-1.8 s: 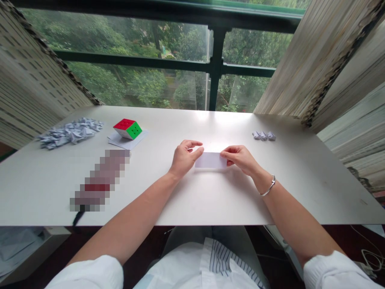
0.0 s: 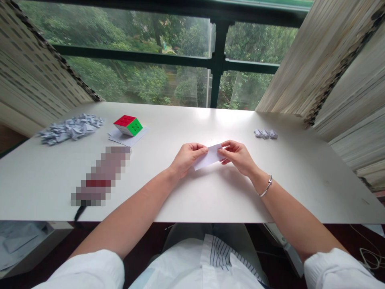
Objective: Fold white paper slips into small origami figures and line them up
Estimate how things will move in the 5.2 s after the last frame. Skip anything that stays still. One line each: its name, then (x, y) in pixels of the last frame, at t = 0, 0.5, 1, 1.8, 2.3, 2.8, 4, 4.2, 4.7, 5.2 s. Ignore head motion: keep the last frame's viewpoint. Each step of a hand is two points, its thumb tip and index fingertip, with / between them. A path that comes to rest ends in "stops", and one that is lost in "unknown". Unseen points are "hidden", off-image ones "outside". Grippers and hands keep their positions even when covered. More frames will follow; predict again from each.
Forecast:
white paper slip: (209, 157) (205, 158) (203, 160) (206, 163) (206, 164) (206, 164) (207, 159) (211, 162) (212, 165) (213, 159)
left hand: (210, 149)/(208, 152) (208, 147)/(208, 149) (209, 149)/(207, 150) (213, 151)/(209, 155) (214, 156)/(211, 157) (213, 155)/(210, 157) (211, 150)/(209, 153) (213, 153)/(211, 157) (214, 155)/(213, 158) (213, 153)/(213, 148)
right hand: (218, 151)/(219, 150) (217, 157)/(213, 153) (216, 158)/(210, 155) (211, 161)/(214, 159) (211, 161)/(217, 160) (211, 158)/(220, 162) (216, 154)/(218, 157) (219, 150)/(222, 153) (219, 151)/(220, 153) (223, 148)/(220, 146)

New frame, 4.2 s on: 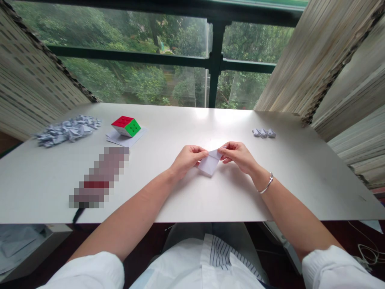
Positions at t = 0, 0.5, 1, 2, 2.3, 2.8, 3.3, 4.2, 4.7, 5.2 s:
white paper slip: (210, 162) (210, 165) (212, 159) (215, 167) (220, 168) (215, 169) (213, 168) (218, 166) stops
left hand: (211, 153)/(210, 156) (212, 155)/(211, 158) (212, 152)/(211, 147) (215, 152)/(215, 157) (217, 156)/(214, 158) (216, 155)/(214, 154) (214, 157)/(216, 151) (217, 158)/(217, 160) (217, 157)/(213, 157) (217, 158)/(214, 156)

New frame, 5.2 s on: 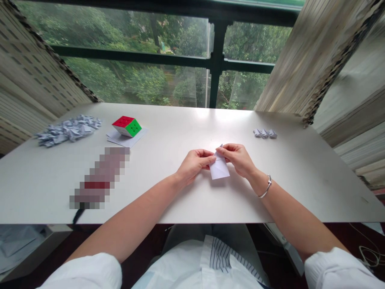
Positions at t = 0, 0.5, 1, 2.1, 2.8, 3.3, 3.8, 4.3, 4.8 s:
white paper slip: (219, 165) (216, 158) (213, 157) (215, 163) (216, 163) (215, 161) (218, 159) (223, 151) (218, 154)
left hand: (218, 158)/(215, 157) (215, 151)/(215, 151) (214, 149)/(212, 152) (216, 153)/(215, 154) (215, 151)/(215, 153) (209, 144)/(211, 154) (217, 151)/(216, 156) (213, 148)/(212, 153) (215, 151)/(213, 155)
right hand: (217, 149)/(219, 154) (223, 142)/(219, 145) (222, 145)/(221, 146) (219, 147)/(219, 150) (219, 147)/(221, 150) (218, 147)/(220, 150) (221, 144)/(222, 148) (230, 137)/(231, 141) (223, 142)/(223, 145)

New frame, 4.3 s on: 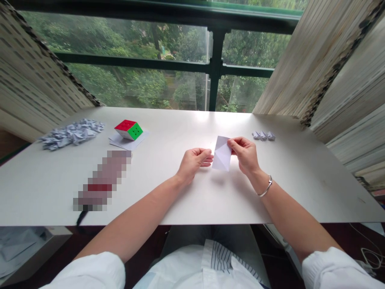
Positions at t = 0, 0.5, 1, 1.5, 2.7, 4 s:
white paper slip: (223, 153) (217, 156) (214, 152) (215, 152) (215, 156) (217, 156)
left hand: (212, 150)/(212, 155) (215, 154)/(212, 158) (212, 150)/(208, 155) (212, 152)/(209, 155) (213, 155)/(209, 146) (215, 157)/(212, 153)
right hand: (229, 140)/(230, 143) (222, 144)/(223, 147) (216, 152)/(221, 158) (216, 152)/(218, 154) (220, 149)/(214, 148) (220, 148)/(220, 153)

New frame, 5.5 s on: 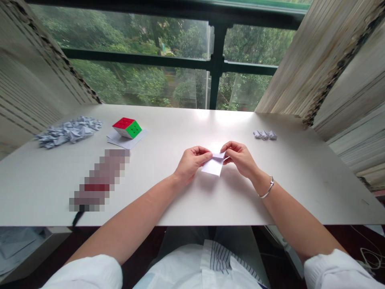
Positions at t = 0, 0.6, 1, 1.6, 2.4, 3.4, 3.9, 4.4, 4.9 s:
white paper slip: (214, 163) (213, 161) (214, 161) (216, 160) (219, 164) (219, 166) (219, 170) (223, 164) (219, 164)
left hand: (214, 155)/(210, 155) (214, 155)/(210, 153) (215, 156)/(211, 155) (214, 154)/(213, 152) (215, 160)/(220, 153) (217, 158)/(217, 158) (218, 158)/(215, 159) (218, 161)/(214, 162) (217, 156)/(215, 159)
right hand: (224, 153)/(222, 153) (217, 154)/(217, 145) (218, 154)/(218, 142) (221, 148)/(219, 147) (224, 146)/(221, 150) (220, 148)/(220, 150) (217, 150)/(216, 155) (222, 145)/(221, 149) (221, 145)/(220, 148)

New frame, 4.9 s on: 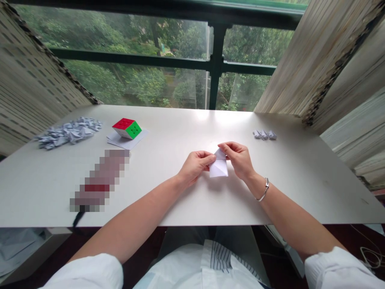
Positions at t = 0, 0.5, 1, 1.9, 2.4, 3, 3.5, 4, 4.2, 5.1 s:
left hand: (217, 156)/(215, 159) (219, 157)/(215, 160) (215, 154)/(212, 158) (214, 153)/(212, 153) (215, 154)/(214, 153) (216, 156)/(213, 150) stops
right hand: (221, 145)/(220, 148) (218, 150)/(220, 152) (216, 153)/(219, 158) (217, 151)/(218, 155) (218, 152)/(217, 152) (217, 152)/(214, 151) (217, 149)/(215, 151) (218, 152)/(218, 153) (219, 151)/(219, 152) (224, 145)/(221, 146)

